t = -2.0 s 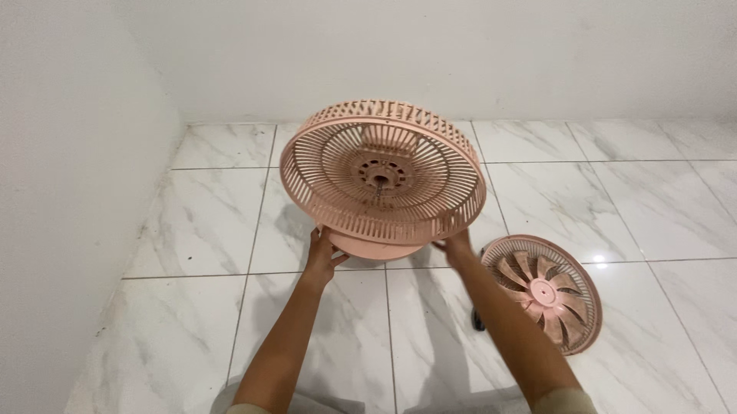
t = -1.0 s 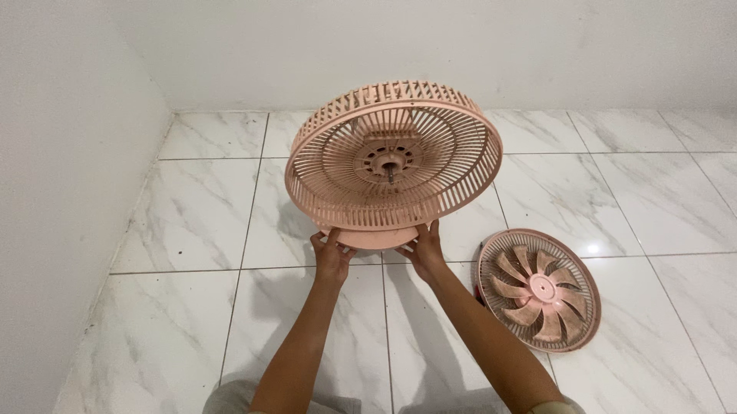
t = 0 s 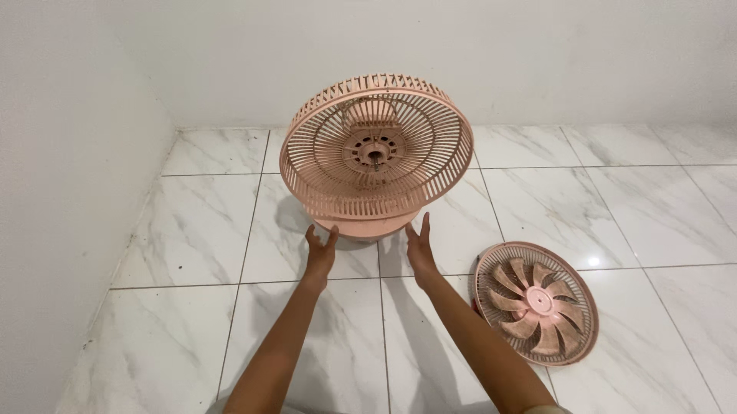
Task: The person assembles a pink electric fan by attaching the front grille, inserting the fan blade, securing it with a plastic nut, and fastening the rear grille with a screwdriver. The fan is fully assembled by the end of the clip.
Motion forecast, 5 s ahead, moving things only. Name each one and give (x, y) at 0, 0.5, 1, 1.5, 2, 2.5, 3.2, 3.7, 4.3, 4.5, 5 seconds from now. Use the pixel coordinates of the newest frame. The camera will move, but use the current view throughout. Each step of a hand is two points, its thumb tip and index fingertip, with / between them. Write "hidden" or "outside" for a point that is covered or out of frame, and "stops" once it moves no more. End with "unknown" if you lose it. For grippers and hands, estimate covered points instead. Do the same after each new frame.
pink fan blade: (539, 300) (539, 300) (539, 300) (539, 300) (539, 300) (532, 302) (533, 298) (535, 286) (515, 281) (507, 284) (453, 269)
left hand: (336, 227)/(312, 224) (368, 279)/(351, 241) (413, 289)/(401, 249) (481, 303)/(476, 266) (509, 308)/(506, 279) (503, 308)/(504, 288) (514, 304)/(515, 283) (519, 297)/(521, 274) (497, 293)/(500, 275) (489, 295)/(488, 281) (435, 278)/(427, 254)
right hand: (410, 225)/(428, 215) (405, 261)/(427, 228) (433, 273)/(457, 239) (513, 290)/(541, 263) (537, 317)/(559, 300) (538, 320)/(552, 314) (532, 316)/(548, 313) (537, 307)/(553, 301) (521, 304)/(537, 294) (515, 293)/(530, 294) (473, 278)/(482, 271)

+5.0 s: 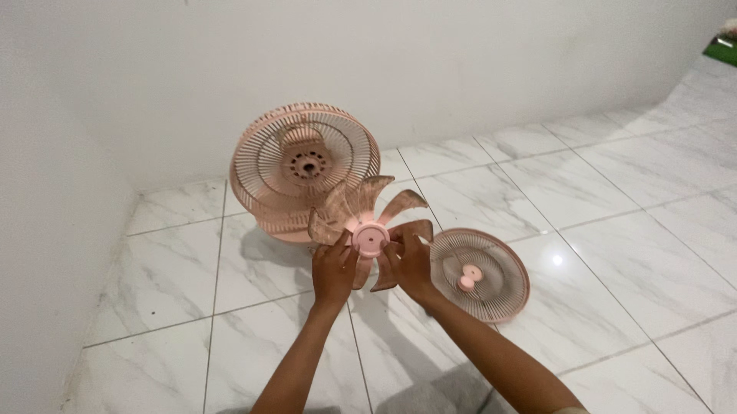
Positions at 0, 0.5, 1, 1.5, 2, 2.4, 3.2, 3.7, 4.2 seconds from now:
pink fan blade: (370, 239) (332, 223) (303, 196) (305, 188) (309, 185) (308, 185) (311, 187) (314, 185) (318, 185)
left hand: (356, 249)/(347, 232) (326, 242)/(311, 221) (296, 221)/(285, 194) (297, 210)/(286, 183) (300, 210)/(288, 179) (302, 212)/(286, 180) (256, 126)/(247, 104) (262, 132)/(258, 120) (260, 136)/(257, 126)
right hand: (385, 242)/(392, 235) (345, 228)/(353, 221) (317, 200)/(326, 192) (318, 192)/(329, 187) (320, 188)/(331, 184) (320, 189)/(332, 184) (322, 188)/(331, 185) (326, 183)/(339, 189) (305, 178)/(335, 183)

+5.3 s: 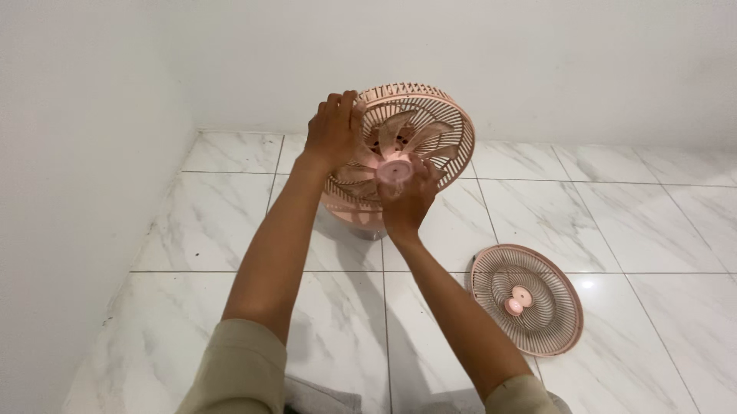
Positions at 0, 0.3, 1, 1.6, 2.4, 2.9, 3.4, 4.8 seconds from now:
left hand: (361, 108)/(354, 98) (374, 112)/(356, 103) stops
right hand: (382, 181)/(413, 158) (397, 171)/(415, 175) (384, 163)/(415, 161) (378, 176)/(405, 156) (390, 162)/(417, 171) (380, 164)/(413, 158) stops

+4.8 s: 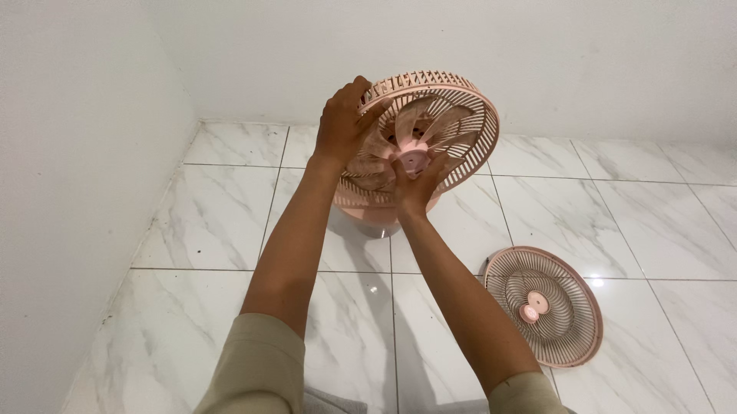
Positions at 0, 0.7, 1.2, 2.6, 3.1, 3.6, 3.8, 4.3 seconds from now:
right hand: (392, 156)/(428, 149) (389, 157)/(429, 144) (420, 144)/(425, 161) (395, 154)/(436, 150) (417, 144)/(428, 158) (404, 144)/(431, 147) (400, 152)/(433, 145) (409, 140)/(432, 152)

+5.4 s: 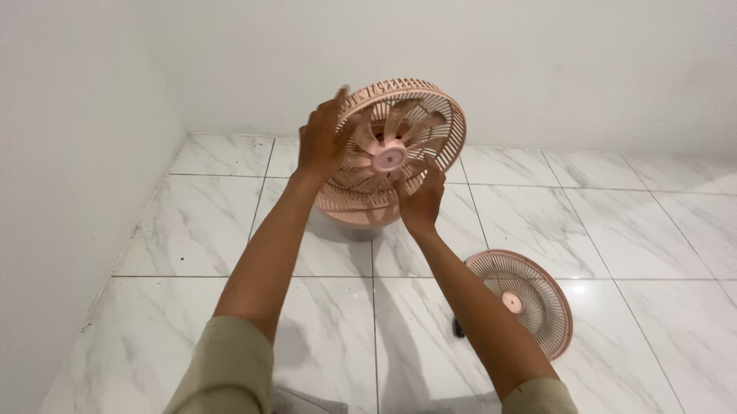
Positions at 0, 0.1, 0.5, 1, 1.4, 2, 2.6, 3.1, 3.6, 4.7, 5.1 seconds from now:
pink fan body with rear grille: (383, 143) (381, 143) (380, 147) (383, 145) (378, 148) (384, 161) stops
left hand: (358, 118)/(343, 90) (346, 131)/(325, 101) (336, 212)/(313, 197) (349, 218)/(328, 205) (340, 224)/(319, 211) (358, 239)/(347, 210) (373, 247)/(365, 216) (420, 272)/(416, 242) (462, 297)/(459, 272) (497, 317)/(497, 305) (495, 301)/(491, 292)
right hand: (394, 176)/(427, 152) (402, 187)/(434, 163) (419, 210)/(437, 198) (398, 208)/(399, 213) (389, 214)/(389, 220) (384, 231)/(409, 205) (415, 256)/(440, 218) (460, 284)/(481, 249) (510, 308)/(535, 286) (506, 313)/(510, 305) (507, 305)/(508, 298)

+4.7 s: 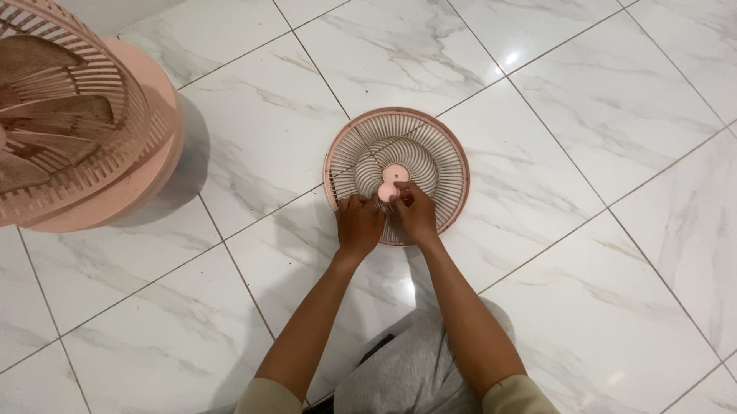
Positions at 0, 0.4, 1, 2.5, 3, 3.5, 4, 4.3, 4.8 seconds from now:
pink fan body with rear grille: (63, 127) (63, 127) (63, 127) (63, 127) (63, 127) (63, 127) (63, 127) (63, 127) (12, 88)
pink plastic nut: (387, 192) (373, 193) (309, 226) (39, 278) outside outside outside (4, 129) outside
left hand: (382, 211)/(379, 196) (368, 201)/(363, 187) (302, 232)/(296, 213) (28, 289)/(22, 269) outside (1, 188)/outside (2, 204)/outside outside outside
right hand: (393, 198)/(396, 184) (381, 201)/(383, 186) (322, 235)/(322, 212) (53, 283)/(74, 240) (7, 192)/(37, 161) outside/(20, 122) outside/(23, 130) (4, 124)/(36, 114) outside/(22, 127)

